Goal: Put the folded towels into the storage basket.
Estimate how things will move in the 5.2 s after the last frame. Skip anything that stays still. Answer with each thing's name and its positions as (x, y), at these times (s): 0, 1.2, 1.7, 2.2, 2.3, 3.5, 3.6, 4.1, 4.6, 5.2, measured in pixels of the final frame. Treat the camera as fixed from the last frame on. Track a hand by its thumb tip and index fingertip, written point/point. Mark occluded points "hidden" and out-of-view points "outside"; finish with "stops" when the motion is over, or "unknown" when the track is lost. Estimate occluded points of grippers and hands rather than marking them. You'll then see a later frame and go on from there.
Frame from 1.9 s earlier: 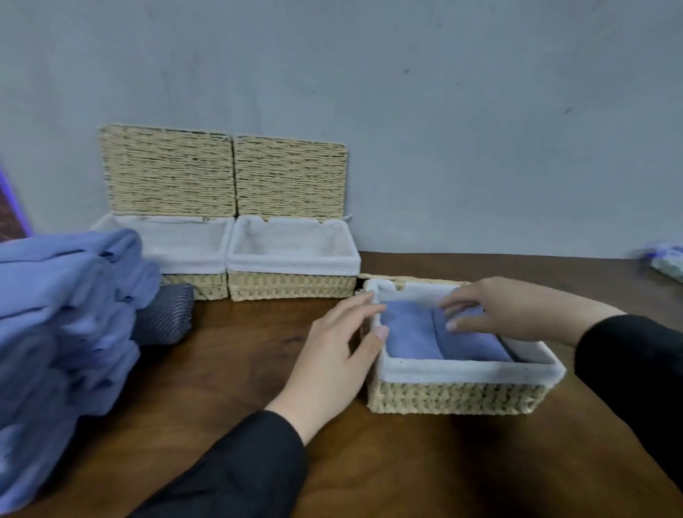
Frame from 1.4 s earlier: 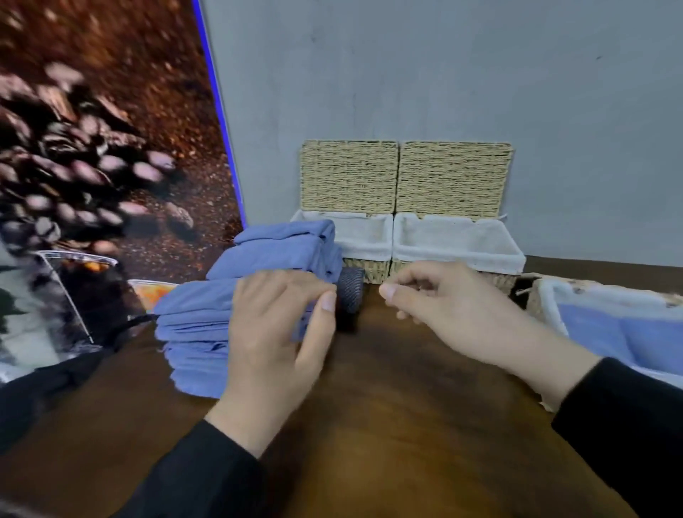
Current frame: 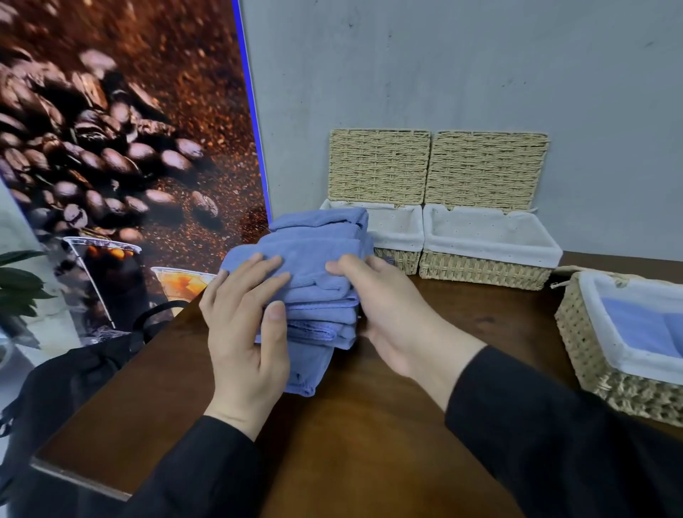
folded blue towel: (307, 288) (554, 261) (674, 304) (669, 307) (672, 307) (672, 315) stops
folded blue towel: (315, 328) (505, 344) (505, 344) (505, 344) (505, 344) (510, 374) (522, 356) outside outside outside
left hand: (271, 296)/(287, 274) (538, 259)/(528, 253) (627, 324)/(613, 292) (632, 334)/(624, 308) (631, 334)/(623, 308) (513, 344)/(476, 347) (519, 321)/(494, 327) (669, 251)/(672, 252) (656, 337)/(642, 318) (656, 334)/(643, 319)
right hand: (324, 267)/(326, 273) (575, 221)/(539, 236) (677, 293)/(663, 304) (663, 276)/(681, 239) (641, 309)/(625, 249) (578, 314)/(565, 292) (555, 330)/(555, 280) outside outside outside

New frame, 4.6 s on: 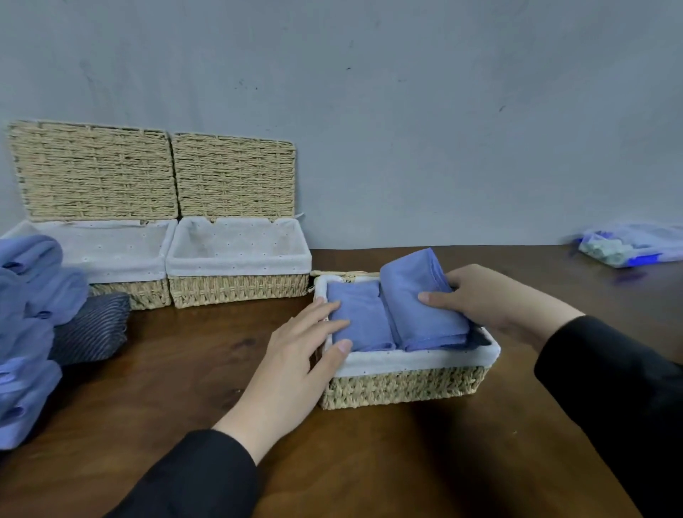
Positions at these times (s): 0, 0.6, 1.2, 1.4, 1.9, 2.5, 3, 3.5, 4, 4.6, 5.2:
wicker basket with lid and white liner: (403, 352) (403, 352) (403, 352) (407, 350) (409, 340) (432, 346) (411, 338) (397, 281) (380, 244) (368, 247) (368, 247)
wicker basket with lid and white liner: (238, 246) (238, 246) (238, 246) (238, 246) (238, 246) (238, 246) (238, 246) (238, 246) (238, 246) (246, 242) (259, 292)
folded blue towel: (423, 301) (417, 312) (425, 317) (425, 317) (425, 317) hidden hidden hidden hidden hidden hidden
left hand: (345, 340)/(351, 317) (345, 337)/(351, 318) (315, 286)/(317, 272) (322, 272)/(328, 274) (331, 265)/(343, 256) (360, 300)/(376, 306) (373, 355)/(372, 314) (367, 297)/(366, 276) (349, 253)/(353, 246) (253, 278)/(240, 261) (200, 302)/(208, 277)
right hand: (419, 297)/(447, 313) (411, 339)/(398, 292) (442, 257)/(435, 268) (437, 265)/(446, 292) (441, 270)/(445, 254) (494, 303)/(465, 306) (447, 350)/(437, 319) (374, 312)/(376, 272) (366, 267)/(365, 235) (275, 283)/(273, 253) (296, 304)/(295, 318)

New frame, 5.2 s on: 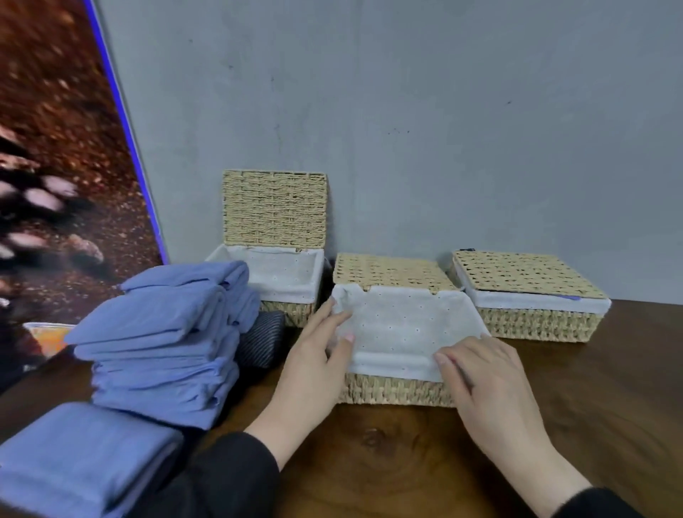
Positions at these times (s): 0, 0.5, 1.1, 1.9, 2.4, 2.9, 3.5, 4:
wicker basket with lid and white liner: (403, 333) (424, 381) (438, 396) stops
folded blue towel: (85, 459) (85, 459) (100, 474) (299, 386) (393, 360) (375, 365) (378, 379) (375, 376)
left hand: (349, 334)/(355, 311) (343, 394)/(350, 358) (101, 470)/(104, 439) (294, 355)/(284, 375) (329, 350)/(337, 324) (331, 355)/(341, 326) (343, 355)/(351, 334) (147, 319)/(178, 322)
right hand: (444, 354)/(438, 367) (462, 408)/(456, 412) (114, 460)/(158, 495) (288, 378)/(290, 353) (388, 354)/(386, 373) (368, 377)/(367, 324) (367, 405)/(355, 361) (188, 304)/(235, 328)

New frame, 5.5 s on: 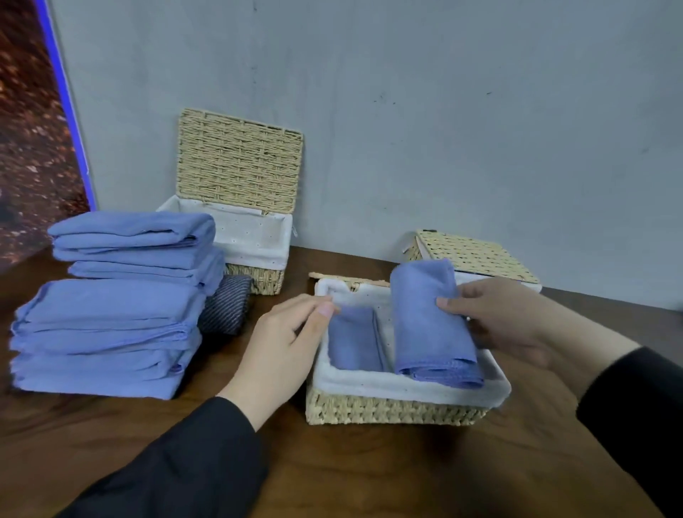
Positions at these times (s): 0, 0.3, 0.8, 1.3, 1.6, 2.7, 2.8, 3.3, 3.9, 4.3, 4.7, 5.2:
folded blue towel: (432, 323) (426, 329) (416, 340) (412, 345) (414, 351) stops
folded blue towel: (133, 237) (133, 237) (133, 237) (133, 237) (133, 237) (250, 214) (287, 251) (383, 277) (363, 317) (359, 335) (362, 337) (367, 336)
folded blue towel: (149, 272) (149, 272) (149, 272) (149, 272) (149, 272) (149, 272) (149, 272) (149, 272) (149, 272) (149, 272) (149, 272) (148, 257)
left hand: (324, 303)/(341, 311) (328, 305)/(341, 312) (327, 305)/(340, 313) (334, 310)/(341, 323) (260, 276)/(274, 280) (161, 210)/(149, 172) (248, 240)/(249, 208) (333, 269)/(338, 257) (312, 306)/(319, 284) (319, 314)/(328, 289) (287, 299)/(299, 297) (169, 271)/(173, 295)
right hand: (434, 302)/(439, 319) (428, 323)/(454, 335) (410, 360)/(392, 311) (415, 376)/(399, 338) (376, 293)/(388, 304) (289, 172)/(283, 138) (319, 199)/(308, 165) (391, 258)/(372, 260) (360, 301)/(360, 252) (342, 364)/(330, 294) (346, 323)/(336, 296) (193, 252)/(211, 247)

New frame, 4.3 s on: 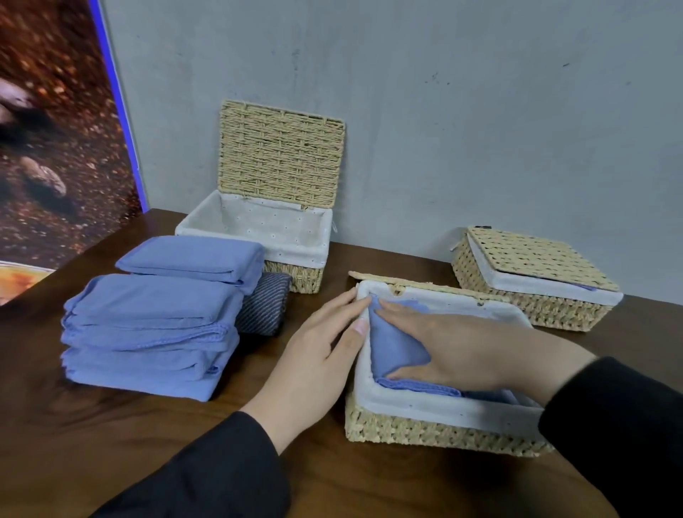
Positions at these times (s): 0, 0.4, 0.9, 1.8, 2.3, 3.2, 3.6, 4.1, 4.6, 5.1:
wicker basket with lid and white liner: (448, 379) (448, 379) (448, 379) (448, 379) (448, 379) (448, 379) (448, 379) (448, 379) (441, 379) (457, 358)
folded blue towel: (194, 258) (194, 258) (190, 254) (276, 244) (481, 290) (489, 348) (492, 355) stops
left hand: (361, 322)/(370, 292) (327, 306)/(340, 302) (207, 270)/(211, 294) (239, 248)/(213, 161) (473, 276)/(443, 255) (380, 310)/(393, 322) (379, 311)/(394, 320) (366, 280)/(377, 270) (361, 271)/(360, 278) (385, 205)/(398, 232)
right hand: (386, 378)/(373, 297) (392, 334)/(380, 301) (231, 249)/(249, 244) (309, 239)/(309, 203) (507, 241)/(475, 239) (474, 366)/(452, 303) (475, 375)/(451, 312) (513, 306)/(503, 300) (506, 300)/(504, 314) (555, 239)/(527, 282)

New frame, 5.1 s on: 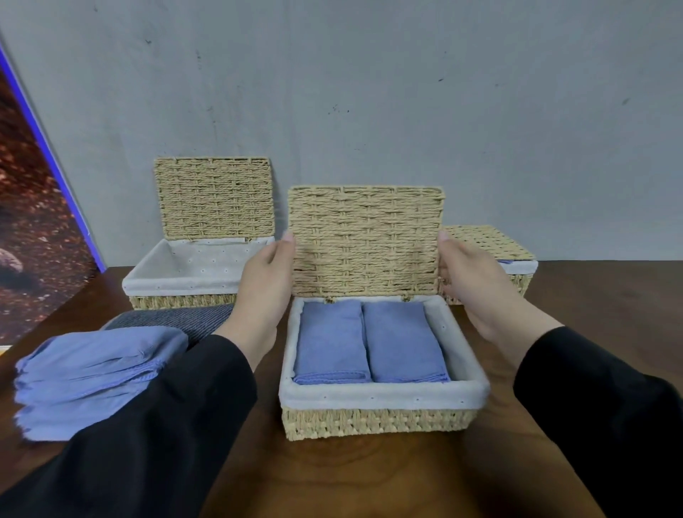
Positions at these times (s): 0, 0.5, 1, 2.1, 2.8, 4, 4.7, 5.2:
wicker basket with lid and white liner: (379, 347) (376, 369) (355, 318) (356, 262) stops
wicker basket with lid and white liner: (205, 254) (205, 254) (205, 254) (205, 254) (205, 254) (211, 261) (207, 284) (209, 351)
stack of folded blue and dark striped towels: (101, 374) (101, 374) (101, 374) (101, 374) (165, 377) (376, 333) stops
left hand: (290, 228)/(311, 248) (327, 401)/(328, 353) (305, 336)/(325, 297) (246, 267)/(254, 253) (130, 331)/(143, 313) (235, 293)/(235, 281) (133, 290)/(161, 286) (90, 307)/(160, 304)
right hand: (442, 229)/(434, 269) (444, 420)/(428, 371) (420, 367)/(398, 326) (344, 297)/(353, 263) (189, 349)/(222, 316) (367, 337)/(368, 298) (212, 306)/(219, 314) (226, 346)/(219, 343)

